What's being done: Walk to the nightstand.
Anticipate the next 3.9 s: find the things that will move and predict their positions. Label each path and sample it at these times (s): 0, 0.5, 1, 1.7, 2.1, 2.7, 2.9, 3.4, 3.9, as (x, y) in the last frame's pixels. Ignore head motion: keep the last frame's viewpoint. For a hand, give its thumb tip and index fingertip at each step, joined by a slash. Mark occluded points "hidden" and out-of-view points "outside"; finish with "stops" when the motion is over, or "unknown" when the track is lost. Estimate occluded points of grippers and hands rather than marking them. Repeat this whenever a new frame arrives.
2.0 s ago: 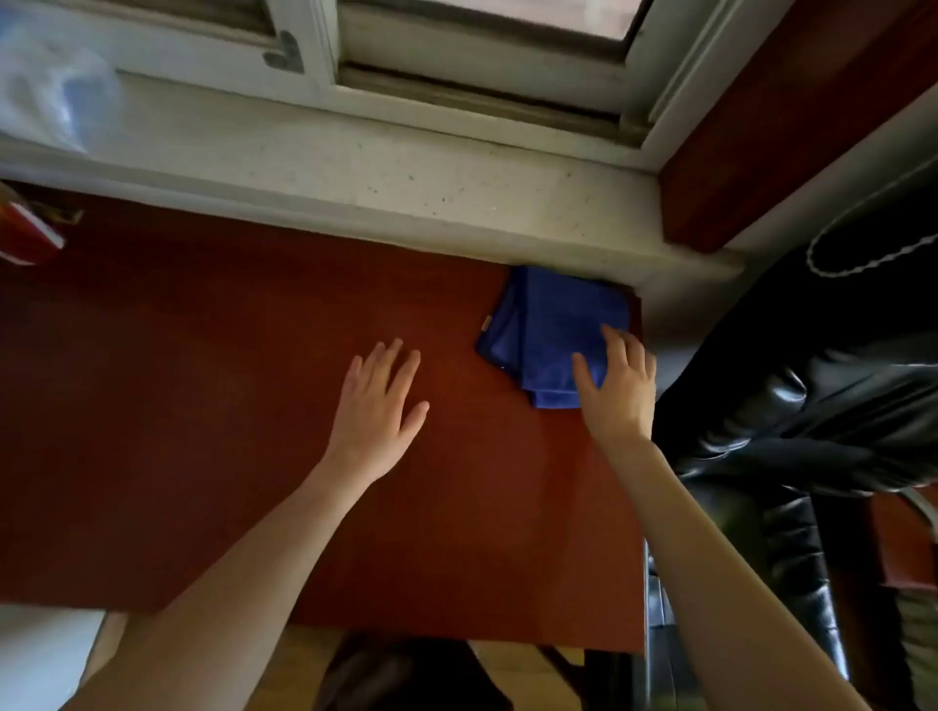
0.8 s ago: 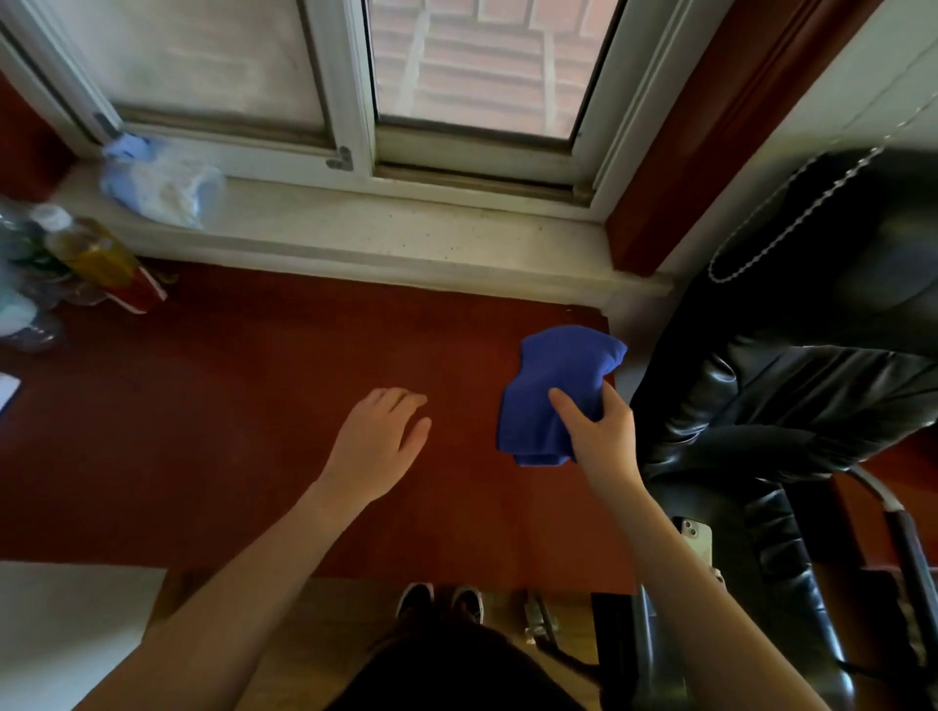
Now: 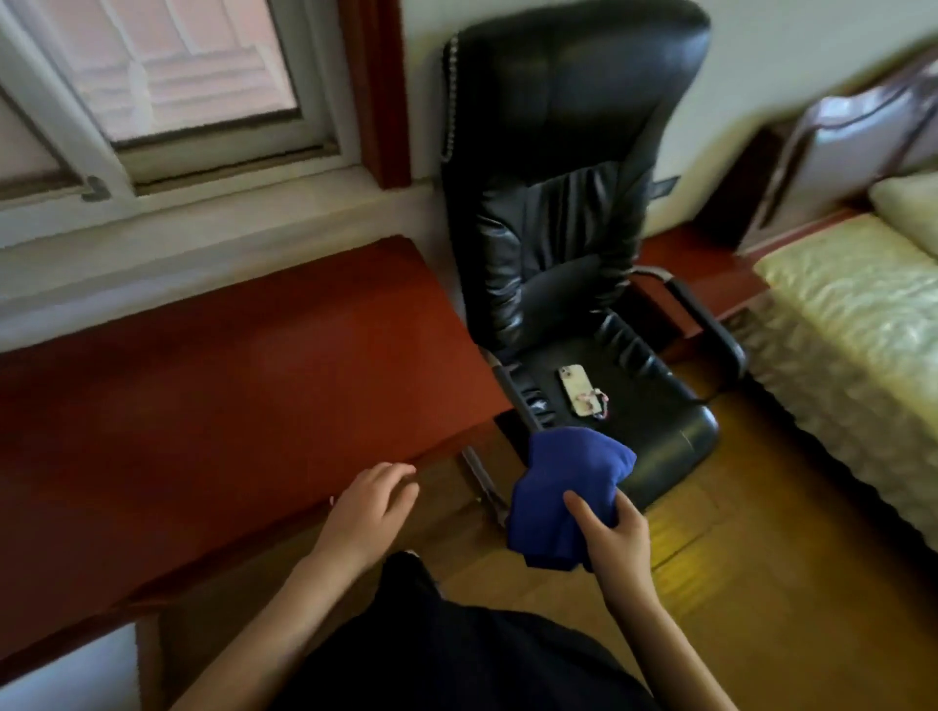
blue cloth: (566, 491) outside outside outside outside outside (899, 208) (740, 236) (719, 261)
left hand: (416, 480)/(418, 463) (731, 702)/(723, 683) (851, 611)/(836, 599) outside outside (859, 245)/(844, 250) (833, 214)/(819, 221) (718, 249)/(700, 241) (680, 274)/(662, 268)
right hand: (569, 493)/(575, 491) outside outside outside outside (934, 237)/outside (895, 210)/(901, 213) (744, 239)/(747, 237) (715, 265)/(705, 255)

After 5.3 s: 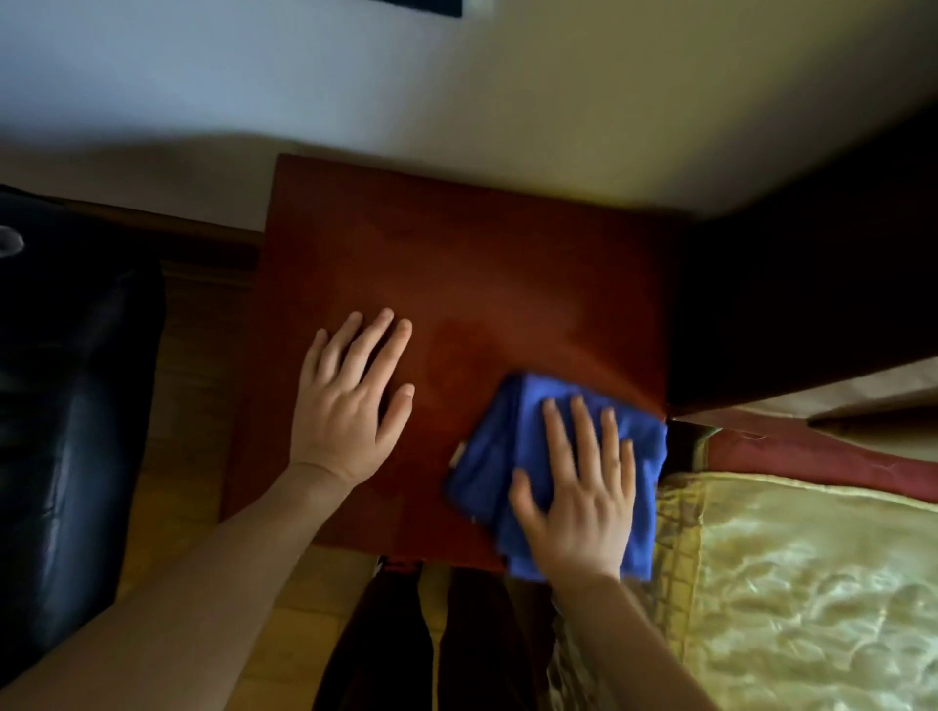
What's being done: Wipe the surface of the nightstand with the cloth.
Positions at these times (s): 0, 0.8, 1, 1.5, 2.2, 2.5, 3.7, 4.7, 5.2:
blue cloth: (560, 469) (547, 312) (543, 390) (549, 288) (578, 291) (561, 518) (375, 266) (343, 379) (321, 507)
left hand: (405, 382)/(399, 322) (406, 378)/(401, 322) (404, 379)/(400, 321) (409, 379)/(403, 321) (407, 378)/(401, 322) (405, 380)/(401, 319) (258, 400)/(240, 358) (243, 399)/(247, 364) (239, 397)/(244, 360)
right hand: (520, 466)/(553, 403) (511, 298)/(550, 240) (509, 381)/(542, 324) (512, 271)/(547, 219) (543, 284)/(577, 226) (524, 520)/(557, 459) (329, 273)/(328, 206) (300, 387)/(309, 326) (341, 480)/(358, 414)

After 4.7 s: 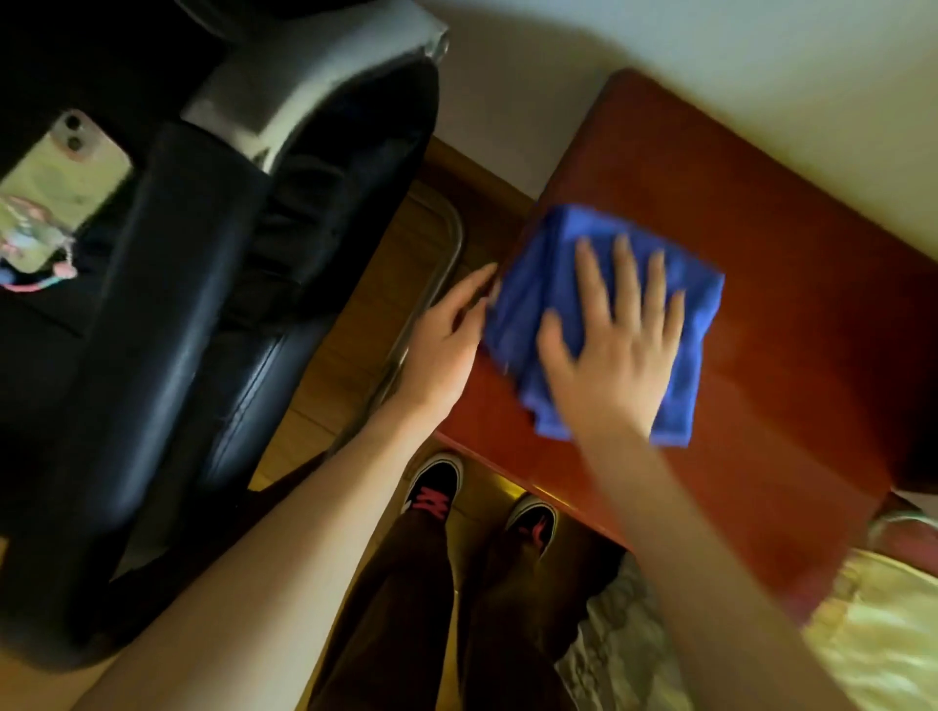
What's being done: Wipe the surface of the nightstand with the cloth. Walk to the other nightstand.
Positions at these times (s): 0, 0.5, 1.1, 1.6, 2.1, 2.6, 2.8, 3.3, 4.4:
blue cloth: (604, 323) (540, 438) (594, 493) hidden hidden hidden hidden hidden hidden
left hand: (489, 303)/(494, 269) (491, 300)/(494, 264) (471, 362)/(464, 327) unknown
right hand: (556, 313)/(588, 257) (577, 420)/(610, 363) (631, 494)/(654, 530) unknown

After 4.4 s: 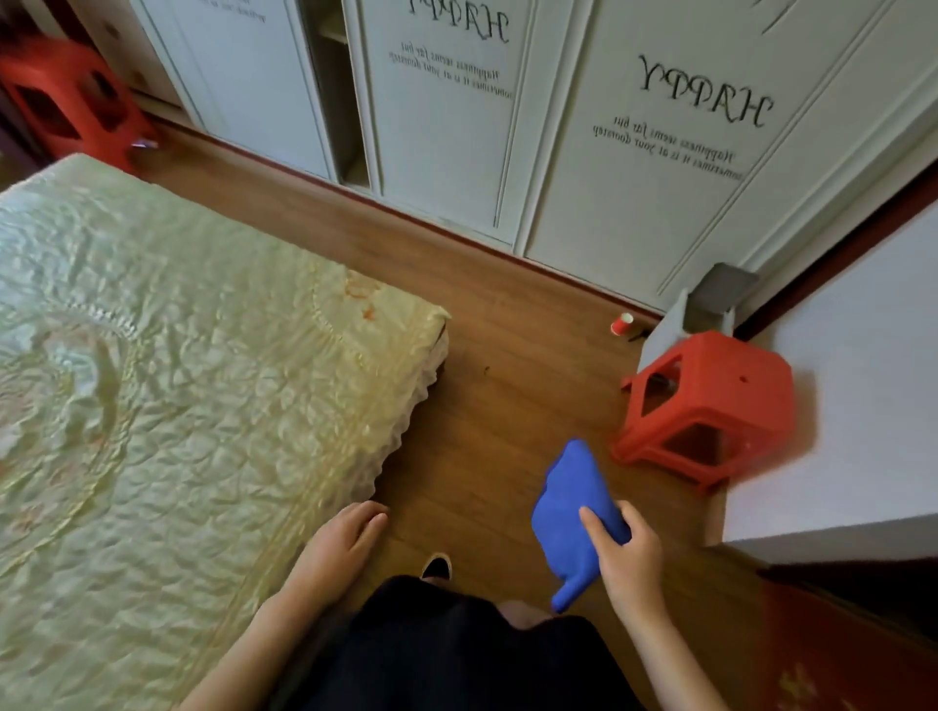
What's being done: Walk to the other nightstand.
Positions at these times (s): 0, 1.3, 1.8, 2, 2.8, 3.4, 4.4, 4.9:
blue cloth: (576, 517) (508, 128) (434, 42) (384, 19) outside outside outside outside
left hand: (386, 514)/(394, 513) (419, 152)/(422, 161) (360, 51)/(361, 60) (334, 39)/(331, 47) outside outside outside outside
right hand: (585, 513)/(603, 537) (507, 121)/(513, 125) (435, 38)/(444, 40) (383, 19)/(392, 15) outside outside outside outside

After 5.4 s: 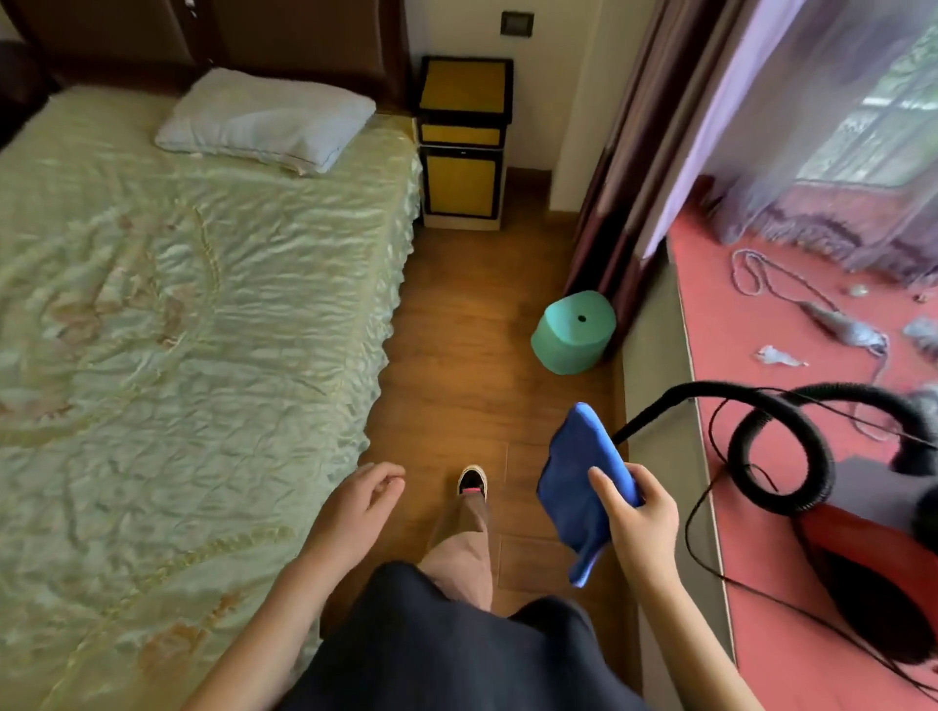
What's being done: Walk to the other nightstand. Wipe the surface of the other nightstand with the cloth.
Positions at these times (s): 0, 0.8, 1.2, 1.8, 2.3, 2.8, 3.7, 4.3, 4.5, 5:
blue cloth: (583, 484) (591, 181) (554, 75) (532, 27) (474, 14) (482, 89) (481, 105) (432, 70) (445, 76) (481, 99)
left hand: (399, 479)/(408, 474) (463, 212)/(469, 215) (448, 114)/(454, 115) (447, 11)/(449, 25) (431, 44)/(426, 44) (424, 91)/(412, 92) stops
right hand: (596, 475)/(601, 483) (595, 177)/(603, 180) (557, 71)/(565, 75) (535, 22)/(538, 22) (479, 9)/(480, 10) (490, 81)/(504, 75) (467, 106)/(485, 101) (414, 70)/(424, 58) (432, 79)/(435, 68) (466, 103)/(481, 93)

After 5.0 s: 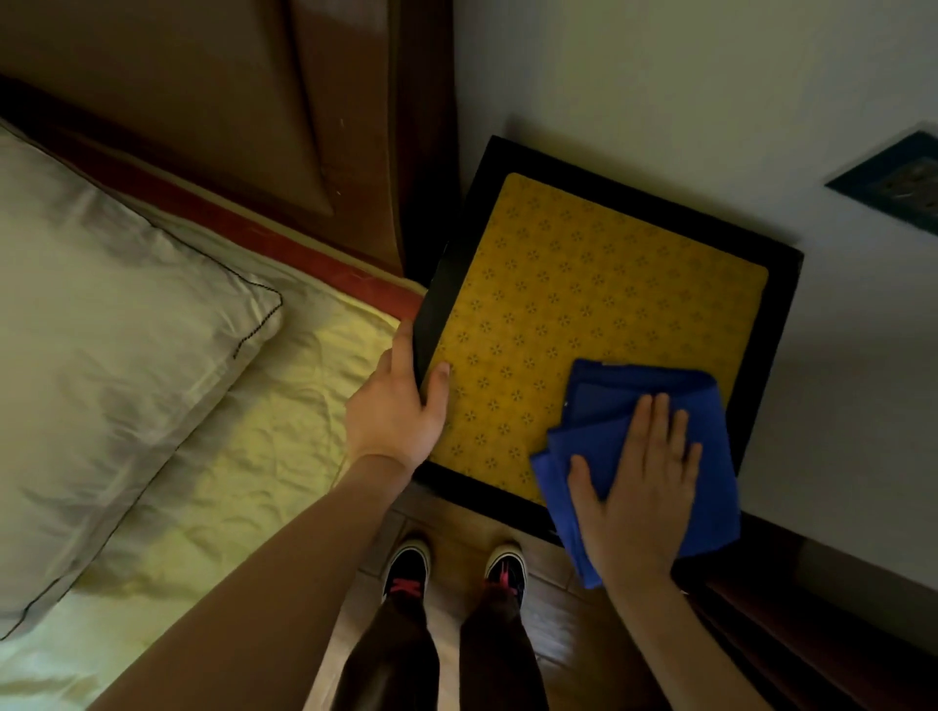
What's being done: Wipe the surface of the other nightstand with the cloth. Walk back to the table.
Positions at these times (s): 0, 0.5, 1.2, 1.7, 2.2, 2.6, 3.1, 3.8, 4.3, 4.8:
blue cloth: (639, 462) (535, 217) (630, 431) (502, 363) (540, 339) (542, 458) (536, 464) hidden hidden hidden
left hand: (440, 359)/(403, 315) (440, 361)/(405, 318) (441, 360)/(406, 317) (417, 345)/(418, 317) (423, 356)/(416, 316) (422, 355)/(418, 318) (416, 403)/(414, 366) unknown
right hand: (577, 453)/(649, 405) (474, 206)/(530, 149) (573, 414)/(649, 368) (436, 358)/(496, 298) (481, 323)/(548, 273) (500, 446)/(557, 393) (578, 468)/(595, 483) unknown

